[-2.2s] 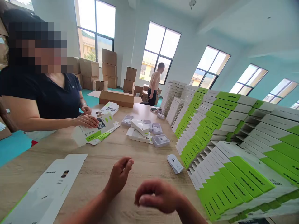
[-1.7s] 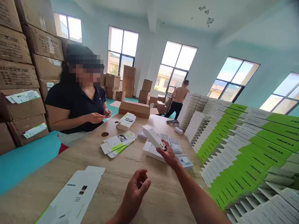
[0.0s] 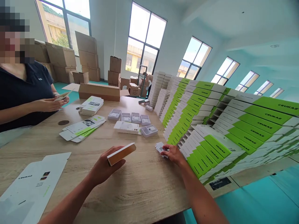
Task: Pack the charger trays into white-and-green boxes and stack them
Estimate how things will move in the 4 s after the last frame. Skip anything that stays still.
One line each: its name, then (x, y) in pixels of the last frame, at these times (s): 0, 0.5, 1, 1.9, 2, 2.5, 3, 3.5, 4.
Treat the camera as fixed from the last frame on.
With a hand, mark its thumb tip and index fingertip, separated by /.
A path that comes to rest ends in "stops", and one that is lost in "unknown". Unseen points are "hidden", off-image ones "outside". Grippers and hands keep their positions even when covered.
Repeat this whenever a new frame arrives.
white-and-green box: (121, 154) (122, 154) (121, 154) (114, 145) (112, 146) (125, 154) (126, 163) (137, 168) (137, 218)
plastic charger tray: (149, 131) (149, 131) (149, 131) (147, 130) (147, 131) (152, 194) (134, 183) (138, 161) hidden
small white printed card: (160, 147) (160, 146) (160, 141) hidden hidden hidden hidden hidden hidden
left hand: (124, 159)/(125, 149) (124, 160)/(125, 149) (123, 158)/(124, 148) (116, 149)/(116, 142) (116, 150)/(115, 141) (121, 161)/(124, 150) (125, 168)/(129, 156) (131, 181)/(130, 159) outside/(125, 216)
right hand: (161, 152)/(162, 150) (159, 145)/(161, 143) (160, 138)/(159, 141) (142, 135)/(144, 131) (142, 136)/(143, 134) (167, 207)/(174, 202) (143, 191)/(146, 188) (147, 177)/(152, 159) (151, 223)/(146, 212)

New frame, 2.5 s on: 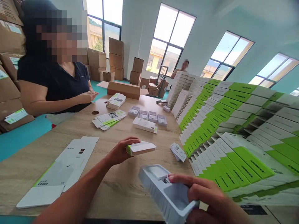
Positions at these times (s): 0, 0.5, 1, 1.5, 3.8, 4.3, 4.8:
white-and-green box: (141, 148) (142, 155) (151, 162) (147, 204) (241, 146) (244, 143) (244, 143)
white-and-green box: (145, 125) (145, 125) (145, 125) (145, 125) (145, 125) (145, 124) (151, 138)
plastic charger tray: (166, 192) (151, 176) (155, 157) hidden hidden hidden hidden
left hand: (138, 153)/(141, 144) (141, 160)/(146, 151) (148, 174)/(147, 153) (131, 218)/(141, 202) unknown
right hand: (182, 209)/(190, 207) (158, 185)/(161, 183) (162, 175)/(169, 158) (162, 220)/(159, 207) (266, 179)/(277, 154) (147, 138)/(150, 126) (160, 142)/(141, 142)

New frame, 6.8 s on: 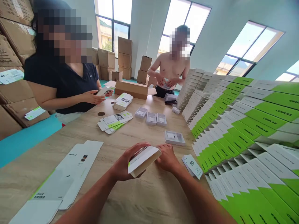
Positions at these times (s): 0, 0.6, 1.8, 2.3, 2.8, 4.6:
white-and-green box: (144, 161) (143, 172) outside outside outside outside
plastic charger tray: (174, 138) (166, 187) hidden hidden hidden hidden
left hand: (144, 173)/(149, 147) (133, 192)/(150, 155) outside/(148, 221) outside outside unknown
right hand: (157, 153)/(156, 148) (163, 190)/(153, 168) outside outside outside outside

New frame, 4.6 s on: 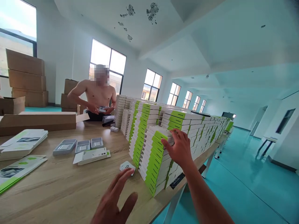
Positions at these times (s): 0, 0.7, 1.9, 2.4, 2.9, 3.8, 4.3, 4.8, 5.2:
white-and-green box: (92, 156) (92, 156) (87, 157) (55, 211) (59, 208) (63, 203) (55, 200) (47, 197) (52, 216)
plastic charger tray: (97, 143) (97, 143) (97, 143) (97, 143) (97, 143) (97, 143) (96, 145) (78, 209) outside
small white printed card: (127, 167) (127, 167) (127, 167) (127, 167) (125, 169) (77, 197) hidden hidden hidden
right hand: (165, 139)/(170, 133) (170, 151)/(175, 138) (91, 161)/(96, 151) unknown

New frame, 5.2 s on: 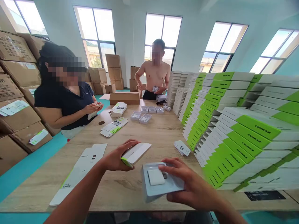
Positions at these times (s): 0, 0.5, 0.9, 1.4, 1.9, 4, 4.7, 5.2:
white-and-green box: (136, 154) (143, 158) (159, 193) (156, 192) (156, 194) (256, 113) stops
white-and-green box: hidden hidden hidden hidden hidden (148, 127) (137, 145) (140, 143)
small white printed card: (182, 147) (182, 147) (182, 147) (182, 147) (182, 147) hidden (180, 146) (157, 153)
left hand: (133, 168)/(141, 144) (139, 172)/(147, 147) (151, 200)/(145, 176) (139, 199)/(147, 194) (146, 201)/(146, 189) (129, 155)/(130, 142) (139, 148)/(136, 140) (137, 146)/(138, 140)
right hand: (166, 196)/(157, 167) (153, 174)/(162, 143) (172, 196)/(175, 174) (169, 201)/(162, 196) (161, 200)/(162, 200) (151, 136)/(149, 133) (183, 154)/(181, 148) (161, 146)/(164, 156)

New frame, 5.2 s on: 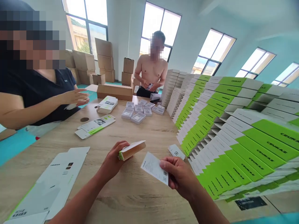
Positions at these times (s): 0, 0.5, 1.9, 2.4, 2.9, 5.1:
white-and-green box: (132, 150) (124, 144) (137, 157) outside (149, 222) hidden
plastic charger tray: (138, 118) (138, 118) (143, 153) (157, 194) hidden hidden
left hand: (128, 154)/(129, 147) (117, 150)/(119, 141) (131, 162)/(134, 153) outside/(131, 204) outside/(139, 223) (110, 210)/(116, 203)
right hand: (159, 158)/(161, 169) (136, 128)/(137, 127) (139, 176)/(156, 149) outside/(178, 207) outside (141, 196)/(139, 182)

